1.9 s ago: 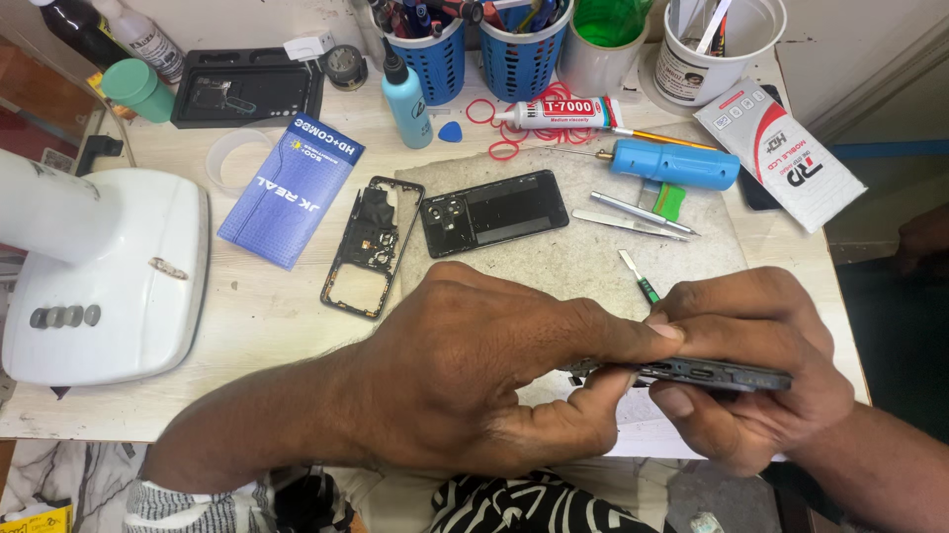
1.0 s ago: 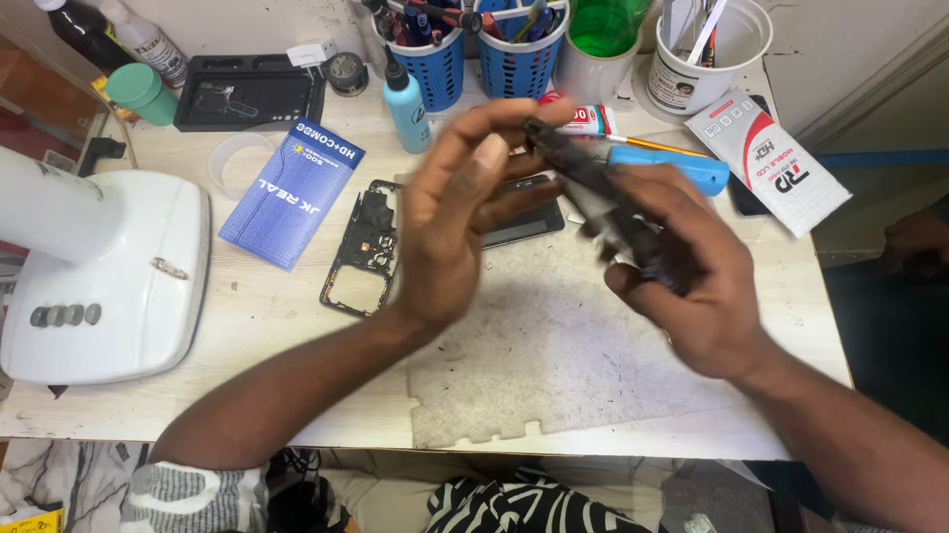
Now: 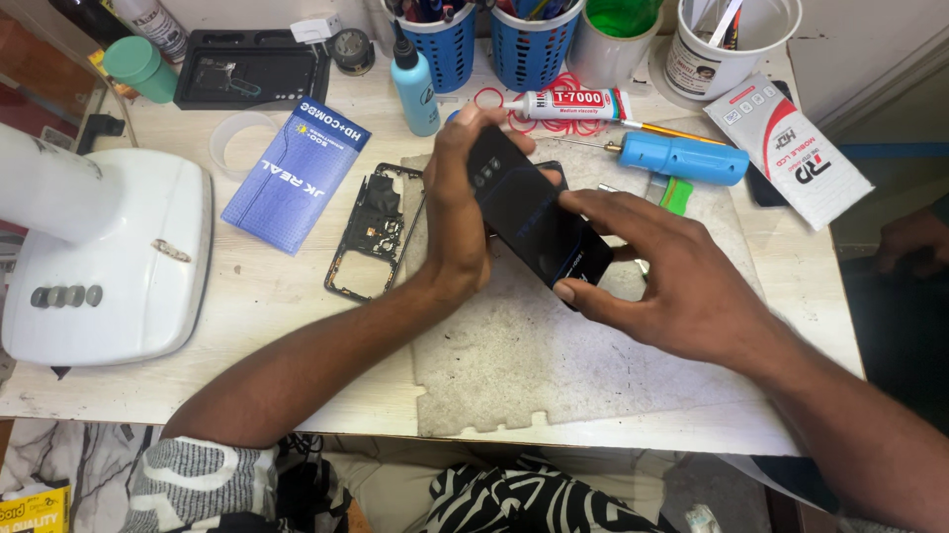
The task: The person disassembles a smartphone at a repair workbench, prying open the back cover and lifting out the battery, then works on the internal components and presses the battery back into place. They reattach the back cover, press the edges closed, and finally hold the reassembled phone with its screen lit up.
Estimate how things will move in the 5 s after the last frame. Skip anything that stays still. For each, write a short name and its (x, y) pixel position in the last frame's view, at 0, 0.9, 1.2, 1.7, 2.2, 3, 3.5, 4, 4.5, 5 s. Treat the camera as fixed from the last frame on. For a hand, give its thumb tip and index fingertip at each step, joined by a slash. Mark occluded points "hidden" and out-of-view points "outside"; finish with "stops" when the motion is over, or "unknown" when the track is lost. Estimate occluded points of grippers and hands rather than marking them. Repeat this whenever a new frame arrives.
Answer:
opened smartphone with battery and screen: (537, 212) (578, 227) (596, 206) (601, 212) (613, 215) (663, 260) (665, 259) (651, 241) (662, 250) (663, 242)
left hand: (461, 118)/(501, 116) (585, 231)/(582, 115) (570, 226)/(584, 80) (609, 236)/(573, 85) (590, 178)/(578, 84) (597, 205)/(616, 146) (599, 209)/(614, 145) (598, 214)/(603, 153) (619, 247)/(626, 155) (611, 256)/(610, 162)
right hand: (564, 297)/(561, 191) (562, 256)/(530, 243) (589, 237)/(557, 233) (627, 221)/(559, 222) (670, 216)/(574, 194) (757, 277)/(575, 250) (757, 309)/(583, 251) (601, 315)/(576, 259) (616, 303)/(600, 250) (660, 290)/(626, 285)

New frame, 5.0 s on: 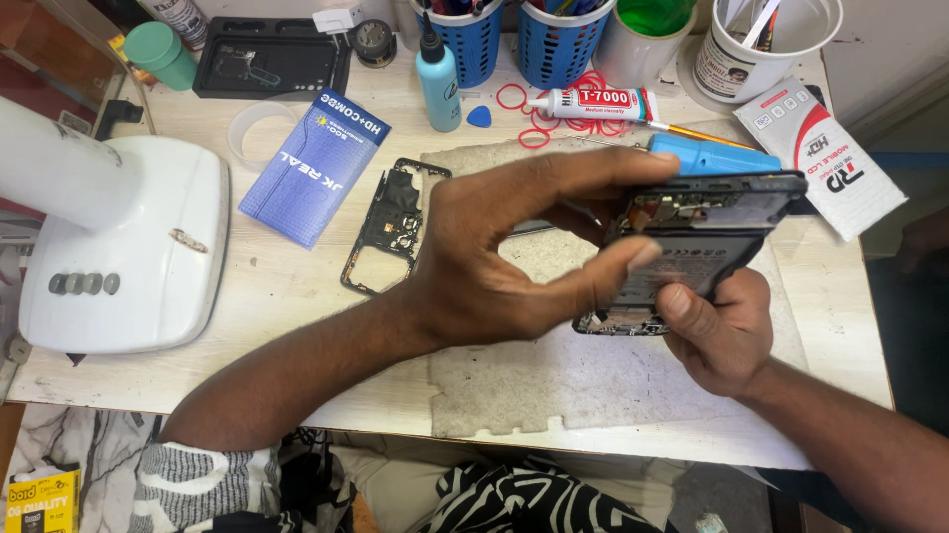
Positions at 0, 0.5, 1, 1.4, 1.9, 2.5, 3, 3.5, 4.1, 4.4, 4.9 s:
opened smartphone with battery and screen: (688, 249) (689, 264) (694, 275) (692, 281) (696, 285) (693, 285) (702, 284) (704, 288) (696, 285) (749, 252) (580, 289)
left hand: (640, 263)/(646, 167) (635, 252)/(660, 179) (629, 258)/(662, 189) (627, 261)/(666, 198) (625, 270)/(659, 208) (630, 266)/(659, 209) (638, 275)/(667, 209) (638, 277)/(662, 217) (632, 275)/(669, 208) (678, 292)/(681, 233) (590, 270)/(593, 238)
right hand: (680, 297)/(643, 290) (685, 311)/(652, 297) (683, 324)/(656, 296) (678, 329)/(664, 285) (672, 335)/(662, 297) (673, 334)/(660, 299) (681, 337)/(665, 296) (683, 340)/(669, 296) (677, 335)/(663, 293) (717, 311)/(681, 285) (741, 274)/(756, 200)

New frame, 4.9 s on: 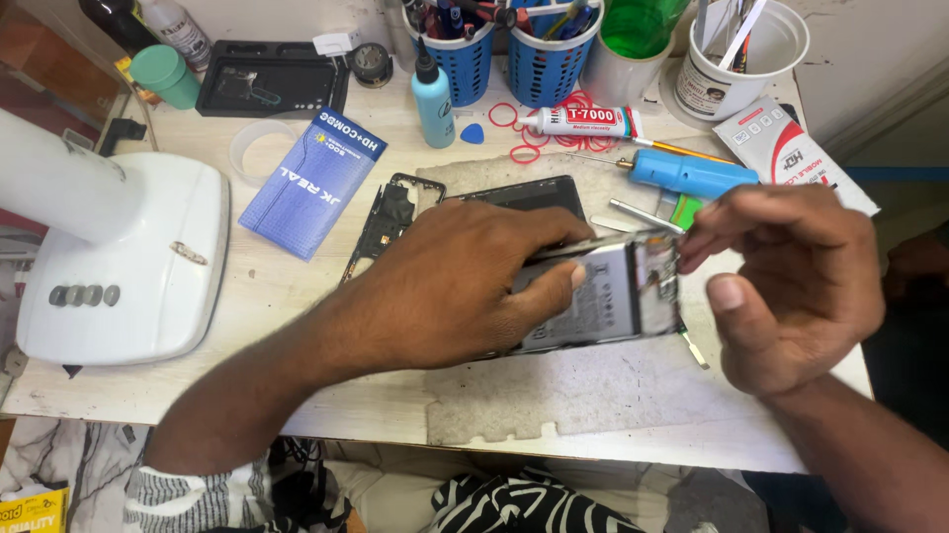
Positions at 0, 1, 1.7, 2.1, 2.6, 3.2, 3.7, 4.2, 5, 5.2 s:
opened smartphone with battery and screen: (571, 296) (547, 318) (546, 362) (541, 380) (529, 410) (531, 388) (532, 289) (572, 179) (577, 212) (575, 213)
left hand: (580, 278)/(583, 248) (556, 385)/(610, 238) (540, 446)/(633, 302) (537, 467)/(625, 309) (522, 489)/(619, 335) (518, 470)/(610, 311) (517, 371)/(609, 204) (585, 199)/(598, 194) (623, 228)/(618, 180) (616, 229)/(605, 201)
right hand: (722, 279)/(734, 210) (654, 273)/(650, 254) (669, 319)/(670, 284) (643, 344)/(666, 320) (643, 367)/(670, 367) (676, 347)/(633, 336) (655, 293)/(630, 295) (706, 291)/(664, 285) (672, 336)/(638, 334) (673, 342)/(640, 344)

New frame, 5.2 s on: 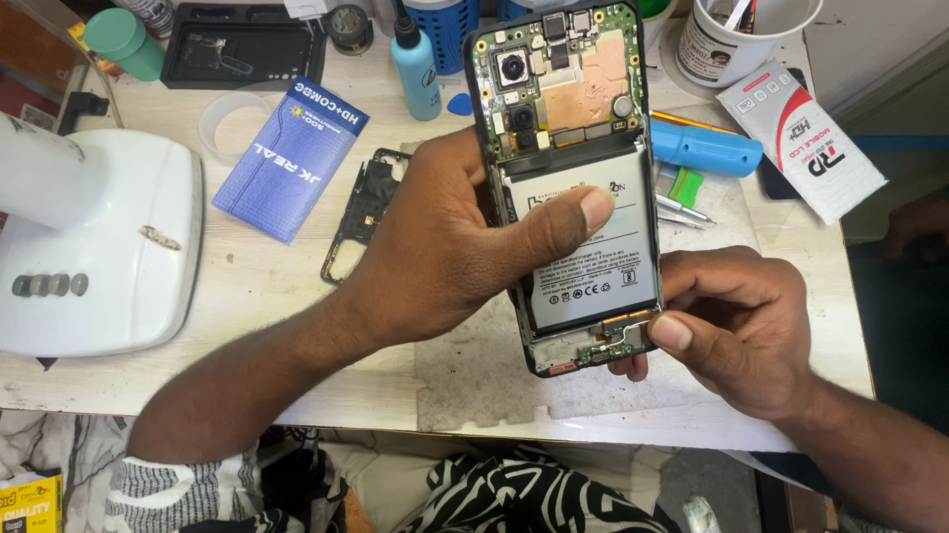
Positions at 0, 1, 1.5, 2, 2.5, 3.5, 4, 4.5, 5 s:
left hand: (611, 209)/(600, 177) (594, 188)/(579, 174) (589, 196)/(585, 165) (598, 214)/(590, 175) (604, 222)/(597, 170) (604, 231)/(594, 173) (607, 226)/(597, 166) (604, 226)/(591, 177) (572, 182)/(581, 162)
right hand: (670, 324)/(635, 326) (641, 307)/(610, 303) (685, 304)/(634, 309) (660, 318)/(628, 318) (650, 328)/(633, 327) (651, 338)/(639, 337) (644, 320)/(623, 310) (664, 334)/(626, 314) (637, 349)/(676, 294)

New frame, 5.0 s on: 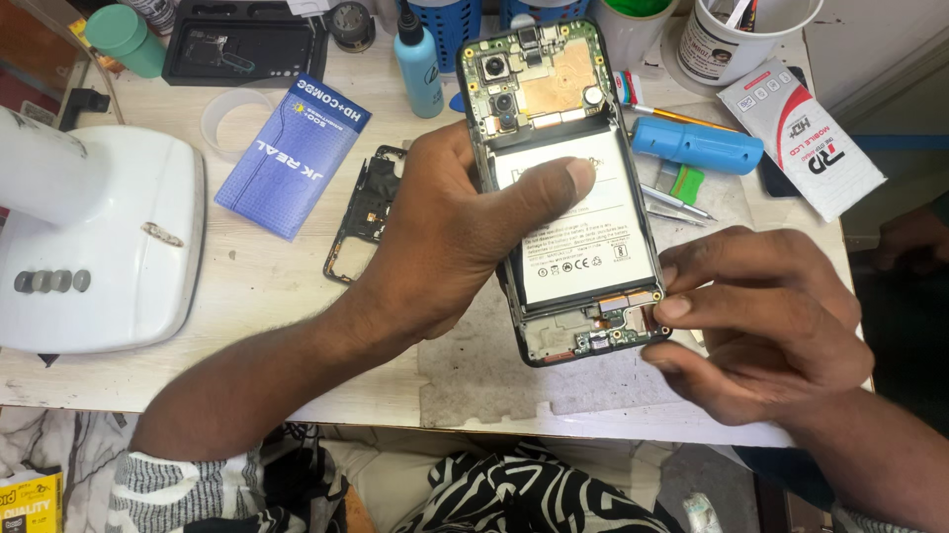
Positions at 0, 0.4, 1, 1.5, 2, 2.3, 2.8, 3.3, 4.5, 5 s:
opened smartphone with battery and screen: (564, 197) (582, 221) (590, 231) (590, 237) (594, 241) (597, 239) (641, 235) (658, 246) (618, 288) (615, 291)
left hand: (574, 178)/(582, 158) (586, 186)/(592, 167) (596, 197)/(605, 170) (598, 205)/(612, 180) (605, 208)/(615, 182) (602, 206)/(610, 182) (581, 163)/(611, 153) (597, 250)/(638, 151) (627, 360)/(673, 360) (621, 365)/(685, 373)
right hand: (637, 345)/(676, 290) (642, 339)/(678, 298) (641, 353)/(673, 310) (622, 356)/(660, 334) (647, 332)/(653, 340) (640, 359)/(681, 319) (701, 352)/(767, 316) (757, 327)/(798, 292) (706, 385)/(739, 362) (715, 386)/(724, 360)

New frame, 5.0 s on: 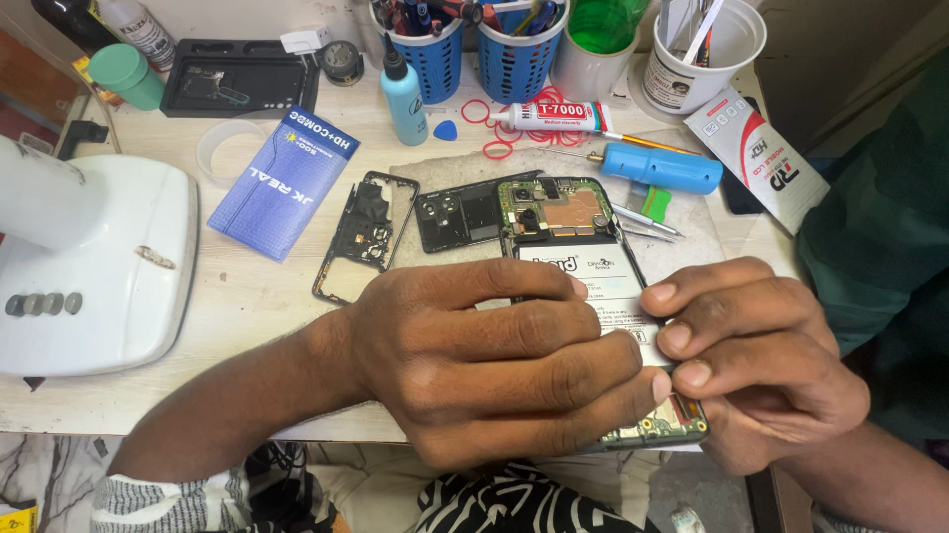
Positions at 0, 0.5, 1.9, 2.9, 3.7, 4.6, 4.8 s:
opened smartphone with battery and screen: (590, 302) (588, 315) (583, 320) (588, 321) (586, 319) (585, 308) (585, 307)
left hand: (594, 368)/(652, 373) (595, 377)/(634, 369) (601, 392)/(643, 381) (587, 405)/(632, 393) (589, 395)/(630, 391) (591, 390)/(641, 381) (596, 397)/(643, 392)
right hand: (688, 391)/(696, 366) (675, 388)/(696, 371) (667, 438)/(680, 395) (672, 459)/(686, 409) (653, 436)/(677, 403) stops

